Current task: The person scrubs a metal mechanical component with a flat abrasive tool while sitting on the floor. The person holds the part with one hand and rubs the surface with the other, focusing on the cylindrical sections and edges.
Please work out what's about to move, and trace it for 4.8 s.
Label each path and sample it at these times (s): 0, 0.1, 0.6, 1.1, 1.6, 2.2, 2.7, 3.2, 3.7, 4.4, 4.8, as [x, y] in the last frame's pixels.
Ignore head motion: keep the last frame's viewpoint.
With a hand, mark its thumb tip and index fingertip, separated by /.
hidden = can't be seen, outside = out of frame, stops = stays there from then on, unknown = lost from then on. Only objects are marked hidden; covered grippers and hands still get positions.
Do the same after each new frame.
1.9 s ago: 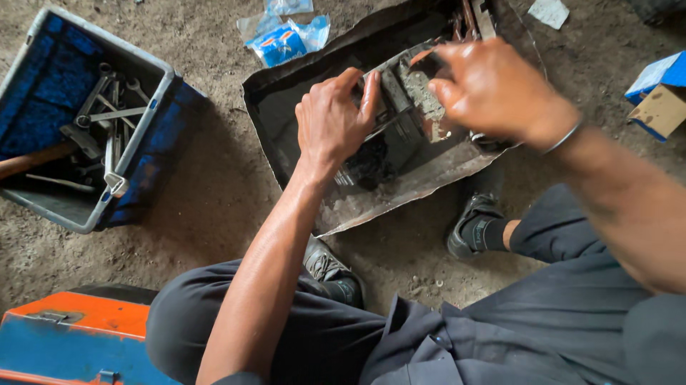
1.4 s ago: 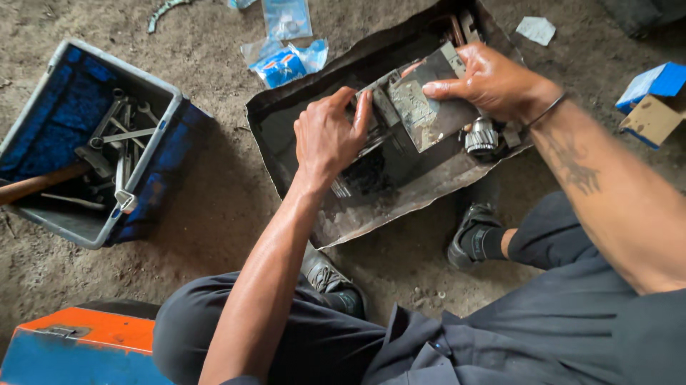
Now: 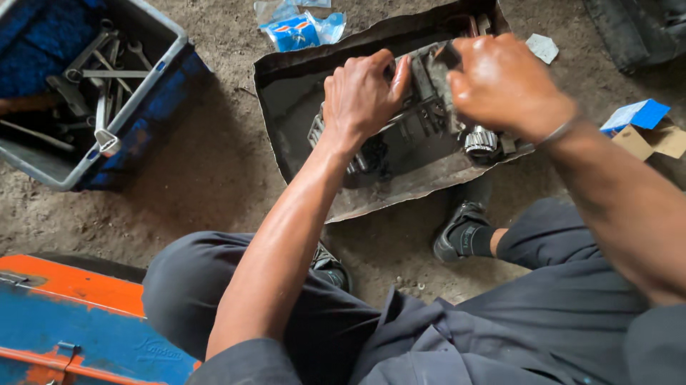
flat metal scraper plate: [450, 80] [451, 72] [457, 68] [445, 69] [442, 70] [445, 66] [454, 69] [462, 56] [461, 55] [452, 67] [473, 67]
right hand: [450, 70]/[461, 50] [451, 65]/[469, 51] [453, 71]/[475, 65] [444, 70]/[460, 63] [459, 75]/[479, 68] [441, 68]/[458, 57] [463, 68]/[487, 64] [457, 67]/[472, 50] [458, 66]/[485, 58] [447, 63]/[466, 51] [479, 61]/[505, 62]

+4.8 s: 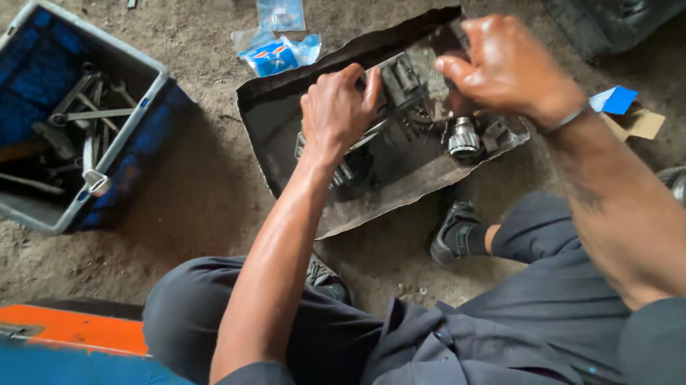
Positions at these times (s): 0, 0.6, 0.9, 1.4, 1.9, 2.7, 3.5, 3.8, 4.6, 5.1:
flat metal scraper plate: [442, 70] [463, 54] [441, 67] [441, 64] [438, 67] [431, 67] [451, 57] [442, 51] [441, 60] [450, 50]
right hand: [446, 63]/[472, 61] [463, 45]/[496, 52] [430, 60]/[469, 56] [445, 54]/[464, 51] [430, 66]/[465, 72] [428, 62]/[460, 66] [443, 42]/[469, 53] [432, 49]/[474, 64] [440, 41]/[485, 56] [440, 31]/[456, 39]

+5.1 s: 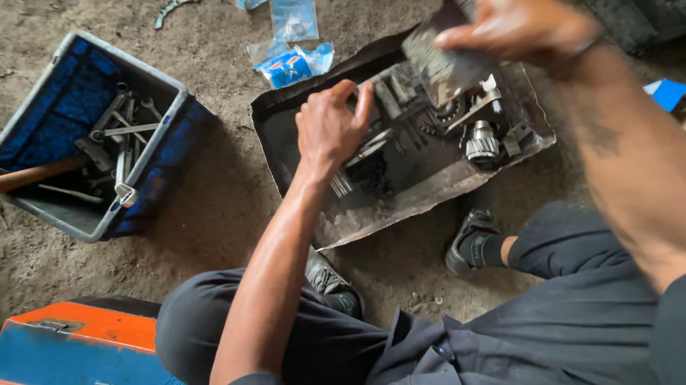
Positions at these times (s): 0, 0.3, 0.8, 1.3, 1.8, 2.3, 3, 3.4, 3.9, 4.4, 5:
flat metal scraper plate: [450, 56] [448, 49] [438, 59] [447, 77] [420, 107] [424, 110] [425, 111] [422, 106] [422, 105] [413, 107] [425, 94]
right hand: [437, 38]/[457, 43] [440, 41]/[479, 53] [429, 44]/[476, 53] [455, 80]/[426, 62] [445, 110]/[406, 93] [443, 105]/[406, 89] [445, 108]/[409, 91] [440, 114]/[409, 90] [437, 109]/[410, 87] [432, 104]/[404, 80] [439, 101]/[415, 86]

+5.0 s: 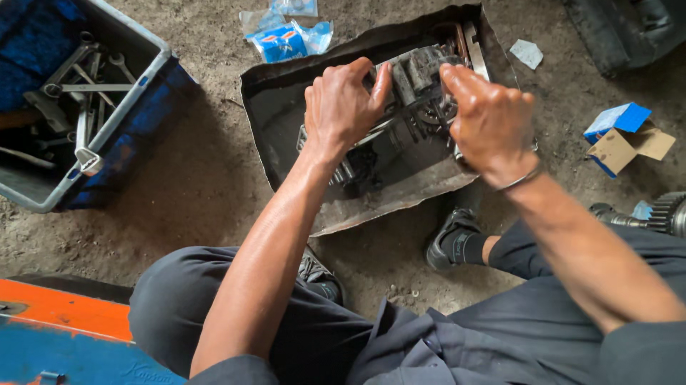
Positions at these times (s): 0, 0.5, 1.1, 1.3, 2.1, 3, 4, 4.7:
flat metal scraper plate: [448, 91] [440, 96] [443, 94] [443, 93] [482, 82] [475, 100] [477, 91] [481, 84]
ribbed grey metal gearbox housing: [378, 104] [380, 109] [378, 108] [380, 108] [386, 104] [397, 107] stops
left hand: [390, 66]/[371, 77] [390, 68]/[369, 81] [388, 68]/[366, 86] [388, 70]/[368, 85] [391, 75]/[368, 87] [401, 76]/[376, 89] [395, 78]/[374, 88] [399, 73]/[374, 86]
right hand: [461, 100]/[439, 81] [459, 102]/[435, 73] [458, 101]/[434, 77] [456, 104]/[433, 83] [487, 65]/[493, 59] [473, 86]/[481, 91] [468, 80]/[497, 91] [479, 72]/[505, 79]

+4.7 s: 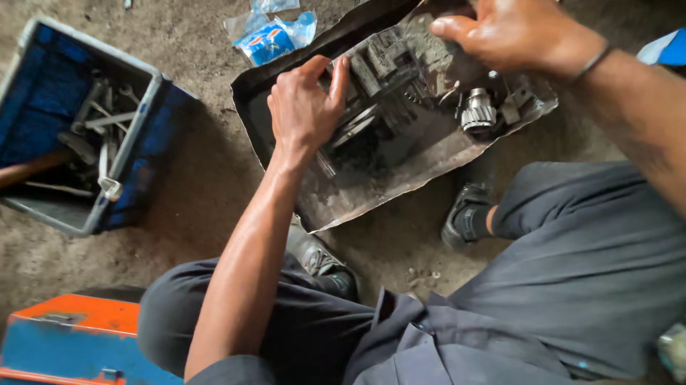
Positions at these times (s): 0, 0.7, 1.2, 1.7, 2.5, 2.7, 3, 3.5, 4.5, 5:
flat metal scraper plate: [442, 45] [412, 69] [383, 76] [374, 81] [401, 67] [398, 24] [387, 36] [390, 64] [375, 99] [381, 83]
ribbed grey metal gearbox housing: [354, 92] [340, 100] [327, 109] [321, 115] [321, 114] [317, 113] [318, 113] [317, 109] [335, 100] [327, 99]
left hand: [344, 58]/[329, 77] [340, 62]/[330, 71] [338, 66]/[329, 82] [333, 65]/[325, 80] [332, 67]/[322, 85] [329, 67]/[319, 85] [328, 69]/[317, 86] [325, 63]/[315, 80] [329, 66]/[319, 79] [329, 64]/[319, 76]
right hand: [435, 33]/[469, 32] [408, 72]/[404, 49] [385, 81]/[381, 64] [377, 87]/[375, 79] [398, 73]/[399, 59] [393, 29]/[401, 14] [377, 37]/[406, 4] [388, 85]/[383, 78] [384, 102]/[370, 77] [406, 105]/[379, 76]

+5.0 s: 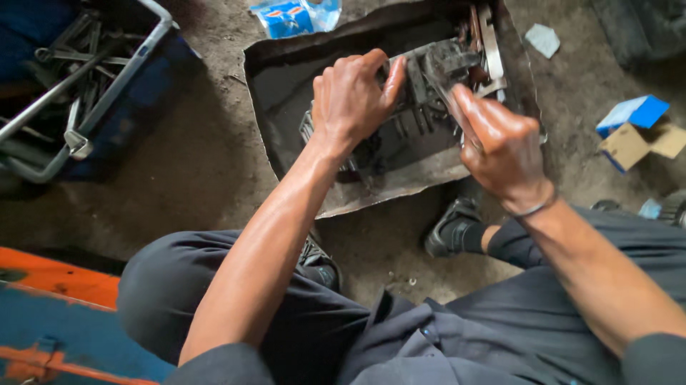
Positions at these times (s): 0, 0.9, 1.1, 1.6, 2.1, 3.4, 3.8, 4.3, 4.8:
flat metal scraper plate: [448, 96] [460, 61] [451, 78] [445, 97] [460, 62] [447, 52] [442, 54] [445, 48] [453, 43]
ribbed grey metal gearbox housing: [386, 96] [367, 100] [369, 100] [375, 101] [373, 102] [365, 100] [365, 102] [359, 100] [366, 101]
left hand: [404, 61]/[383, 70] [398, 58]/[376, 73] [399, 58]/[375, 72] [389, 45]/[376, 74] [387, 47]/[378, 77] [388, 47]/[382, 68] [389, 43]/[383, 66] [384, 48]/[378, 71] [382, 44]/[375, 71]
right hand: [465, 124]/[451, 89] [456, 85]/[449, 80] [453, 85]/[442, 65] [441, 97]/[438, 74] [454, 87]/[450, 82] [450, 77]/[448, 77] [442, 72]/[438, 63] [447, 69]/[443, 75] [451, 70]/[449, 63]

